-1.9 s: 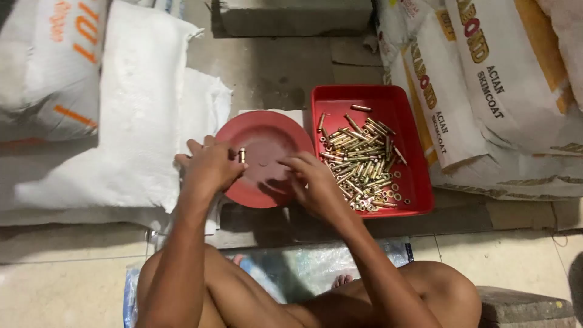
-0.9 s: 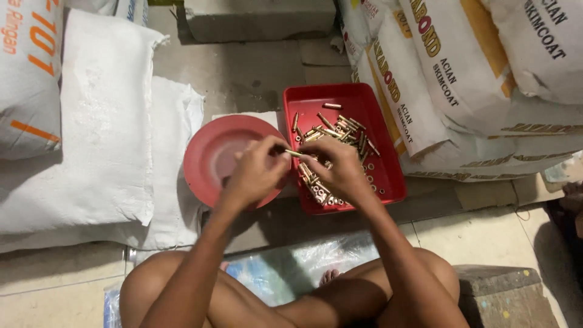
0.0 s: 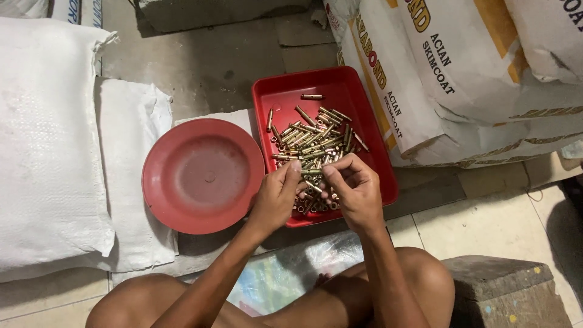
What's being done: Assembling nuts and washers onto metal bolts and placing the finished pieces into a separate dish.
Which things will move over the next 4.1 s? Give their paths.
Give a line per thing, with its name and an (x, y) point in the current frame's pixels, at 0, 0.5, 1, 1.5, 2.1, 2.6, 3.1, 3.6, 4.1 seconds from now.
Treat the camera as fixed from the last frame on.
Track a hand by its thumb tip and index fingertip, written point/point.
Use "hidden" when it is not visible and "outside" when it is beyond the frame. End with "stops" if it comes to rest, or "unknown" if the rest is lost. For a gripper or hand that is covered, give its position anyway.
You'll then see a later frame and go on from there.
brass-colored anchor bolt: (312, 171) (320, 178) (311, 171) (316, 173) (318, 168) (321, 165) (337, 172) (363, 176) (345, 162)
left hand: (296, 163)/(302, 189) (312, 179)/(305, 194) (295, 165)/(300, 191) (309, 177)/(313, 172) (310, 175)/(318, 163) (313, 172)/(324, 159) (325, 181)/(332, 163) (338, 182)/(343, 164) (335, 170)/(336, 156)
right hand: (326, 168)/(325, 170) (331, 163)/(335, 190) (326, 183)/(323, 167) (332, 171)/(323, 173) (337, 166)/(330, 159) (335, 161)/(328, 157) (354, 174)/(343, 161) (390, 175)/(379, 173) (363, 167)/(358, 154)

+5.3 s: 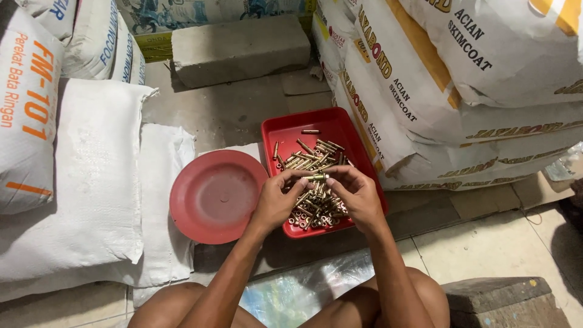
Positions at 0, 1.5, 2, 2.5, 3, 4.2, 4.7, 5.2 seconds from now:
left hand: (307, 183)/(314, 174) (308, 183)/(313, 174) (307, 182)/(313, 174) (308, 184)/(313, 175) (308, 184)/(314, 176) (305, 209)/(310, 192) (310, 186)/(314, 172) (308, 185)/(302, 174)
right hand: (327, 181)/(325, 170) (330, 183)/(326, 172) (334, 180)/(330, 164) (330, 183)/(327, 172) (337, 179)/(334, 161) (327, 198)/(323, 181) (320, 192)/(317, 179) (318, 194)/(315, 188)

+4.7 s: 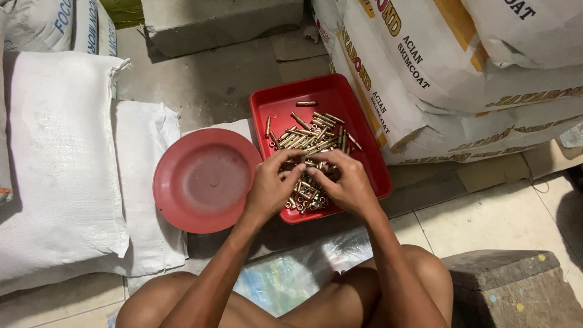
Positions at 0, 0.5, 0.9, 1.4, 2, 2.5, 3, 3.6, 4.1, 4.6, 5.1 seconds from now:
brass-colored anchor bolt: (308, 159) (303, 163) (290, 154) (294, 156) hidden hidden hidden hidden hidden hidden hidden
brass-colored anchor bolt: hidden hidden hidden hidden hidden hidden (325, 162) (318, 160) (302, 162) (309, 171) (306, 174)
left hand: (303, 167)/(306, 151) (301, 165)/(293, 153) (291, 157)/(284, 150) (295, 162)/(294, 153) (294, 160)/(293, 144) (292, 161)/(297, 147) (300, 169)/(303, 151) (310, 172)/(311, 161) (299, 161)/(305, 156) (313, 177)/(315, 183) (307, 180)/(308, 184)
right hand: (314, 172)/(311, 159) (312, 174)/(308, 168) (302, 200)/(301, 192) (302, 196)/(304, 189) (298, 195)/(302, 190) (302, 194)/(305, 187) (329, 156)/(328, 144) (328, 156)/(321, 147) (315, 169)/(318, 166) (312, 190)/(312, 160) (311, 189)/(309, 164)

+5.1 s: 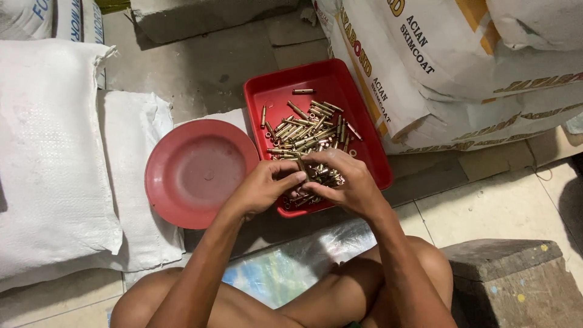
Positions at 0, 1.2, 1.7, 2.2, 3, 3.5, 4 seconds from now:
brass-colored anchor bolt: (302, 169) (305, 166) (309, 168) (307, 166) (290, 155) (292, 155) (298, 161)
small metal washer: hidden hidden (320, 163) (315, 160) (297, 152) hidden hidden
left hand: (304, 175)/(306, 179) (296, 175)/(301, 168) (300, 177)/(307, 167) (301, 176)/(309, 168) (285, 165)/(290, 155) (284, 166)/(290, 156) (289, 170)/(295, 162)
right hand: (308, 185)/(306, 158) (329, 196)/(326, 192) (322, 166)/(319, 165) (320, 164)/(317, 161) (305, 184)/(304, 179) (306, 186)/(304, 179) (311, 168)/(309, 156)

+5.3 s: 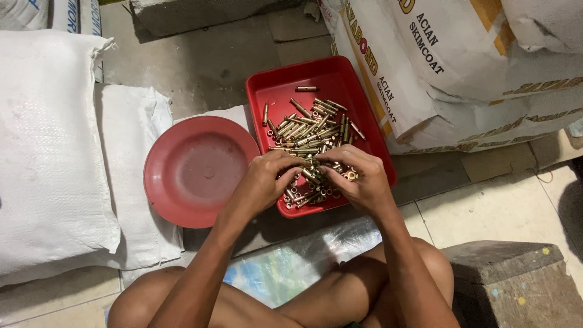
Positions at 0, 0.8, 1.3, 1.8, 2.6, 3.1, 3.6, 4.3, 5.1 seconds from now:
brass-colored anchor bolt: (307, 163) (311, 166) (312, 167) (311, 165) (316, 162) (316, 162) (320, 163) (303, 163) (266, 152)
small metal hex nut: (316, 163) (321, 166) (322, 168) (322, 165) (330, 161) (328, 164) (333, 163) (316, 162) hidden
left hand: (299, 172)/(305, 164) (302, 174)/(306, 167) (301, 174)/(305, 167) (299, 172)/(304, 165) (306, 165)/(309, 154) (303, 158)/(311, 155) (307, 167)/(310, 158) (292, 168)/(298, 159) (252, 164)/(257, 158)
right hand: (322, 168)/(319, 159) (327, 166)/(328, 162) (326, 174)/(322, 162) (322, 173)/(322, 151) (329, 172)/(326, 158) (327, 172)/(326, 160) (333, 172)/(329, 157) (311, 170)/(308, 153) (279, 159)/(276, 151)

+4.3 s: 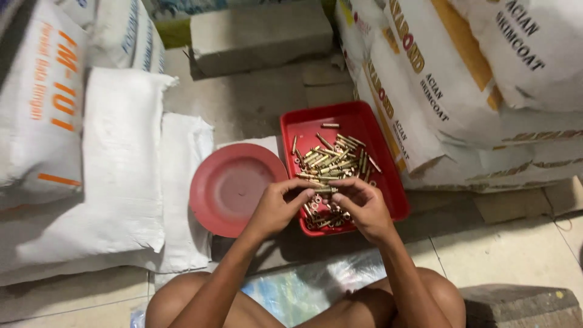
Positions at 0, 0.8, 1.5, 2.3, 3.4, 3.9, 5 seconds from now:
brass-colored anchor bolt: (323, 190) (291, 178) (304, 183) (239, 181) stops
brass-colored anchor bolt: hidden hidden hidden hidden (314, 186) (314, 197) (307, 178)
small metal hex nut: (334, 190) hidden hidden (247, 182) stops
left hand: (313, 193)/(318, 187) (277, 188)/(282, 184) (280, 186)/(281, 181) (235, 188)/(235, 180) (312, 190)/(313, 178) (310, 196)/(314, 181) (295, 183)/(290, 182)
right hand: (329, 197)/(327, 182) (301, 186)/(300, 178) (311, 194)/(305, 183) (309, 207)/(308, 203) (321, 194)/(318, 188) (315, 210)/(313, 178) (327, 187)/(321, 185)

